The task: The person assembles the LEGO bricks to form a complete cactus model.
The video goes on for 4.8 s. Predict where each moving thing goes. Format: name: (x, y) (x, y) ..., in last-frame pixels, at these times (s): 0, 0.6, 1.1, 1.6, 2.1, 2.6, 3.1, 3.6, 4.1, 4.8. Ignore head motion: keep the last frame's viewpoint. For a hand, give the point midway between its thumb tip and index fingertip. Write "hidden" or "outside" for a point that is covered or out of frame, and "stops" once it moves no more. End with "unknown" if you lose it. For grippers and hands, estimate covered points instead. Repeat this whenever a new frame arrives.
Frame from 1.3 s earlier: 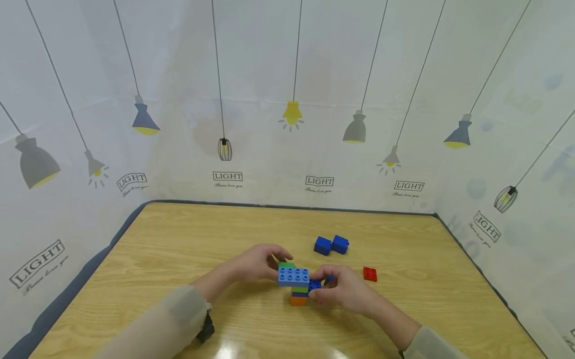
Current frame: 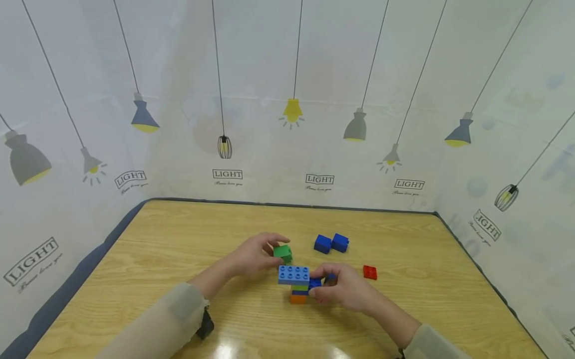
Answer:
multicolored LEGO cactus assembly: (299, 287) (299, 286) (300, 287) (299, 287) (300, 287) (300, 287) (300, 287) (300, 286) (299, 281) (299, 273)
green square LEGO brick: (282, 254) (280, 241) (275, 238) (277, 251) (277, 262) (279, 264) (280, 265) (280, 265) (280, 259) (282, 249)
left hand: (287, 248) (284, 237) (277, 236) (284, 247) (284, 257) (285, 259) (286, 259) (288, 259) (287, 254) (290, 245)
right hand: (309, 280) (309, 280) (309, 280) (310, 280) (310, 280) (310, 280) (310, 281) (310, 280) (308, 274) (308, 267)

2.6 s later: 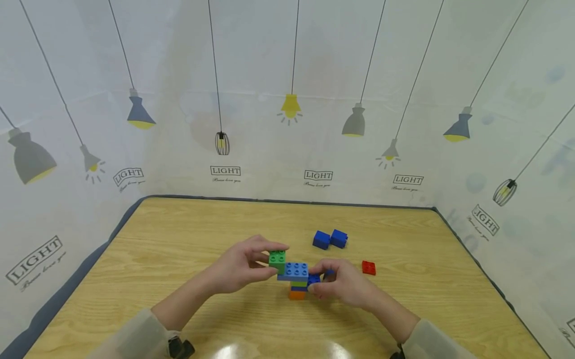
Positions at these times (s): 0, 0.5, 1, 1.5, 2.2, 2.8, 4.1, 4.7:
multicolored LEGO cactus assembly: (298, 283) (299, 283) (298, 283) (298, 278) (298, 269) stops
green square LEGO brick: (278, 261) (279, 262) (279, 262) (279, 256) (280, 246) stops
left hand: (283, 256) (285, 256) (286, 256) (286, 251) (288, 242) stops
right hand: (308, 277) (308, 277) (308, 277) (307, 271) (307, 263) stops

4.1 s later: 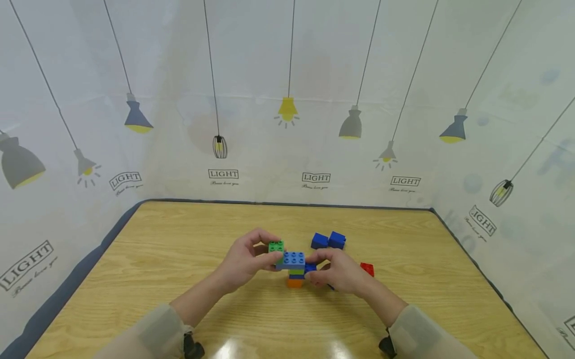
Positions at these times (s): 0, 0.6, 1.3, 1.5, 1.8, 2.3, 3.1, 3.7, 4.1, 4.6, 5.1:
right hand: (305, 265) (305, 266) (305, 266) (305, 266) (305, 265) (321, 257) (356, 256) (366, 260) (364, 264) (363, 266) (361, 260)

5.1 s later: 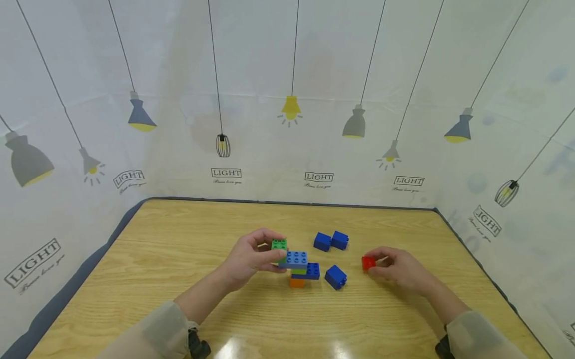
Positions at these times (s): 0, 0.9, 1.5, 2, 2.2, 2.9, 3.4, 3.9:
flat red LEGO plate: (368, 262) (327, 261) (319, 266) stops
right hand: (363, 260) (325, 257) (316, 261) stops

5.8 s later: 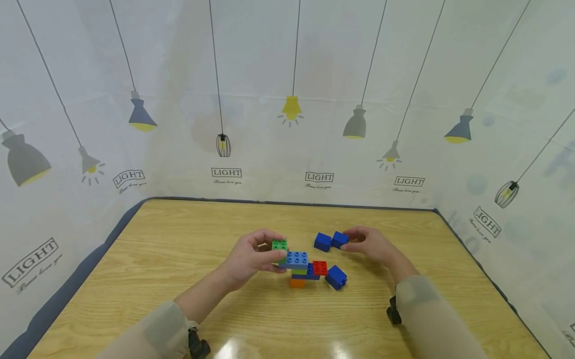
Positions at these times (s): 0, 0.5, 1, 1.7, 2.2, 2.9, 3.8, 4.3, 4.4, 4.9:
tall dark blue LEGO brick: (340, 240) (342, 240) (352, 239) (342, 240) (326, 244) (307, 247) (303, 251) stops
right hand: (340, 236) (342, 239) (349, 236) (339, 233) (324, 240) (306, 245) (301, 243) stops

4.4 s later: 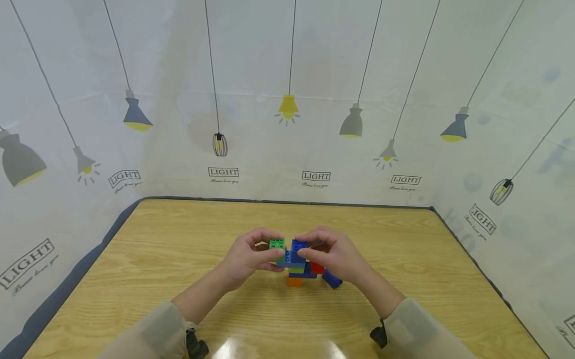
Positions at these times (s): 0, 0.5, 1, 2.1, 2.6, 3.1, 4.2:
right hand: (298, 243) (298, 243) (298, 243) (341, 246) (349, 255) (339, 267) (335, 269)

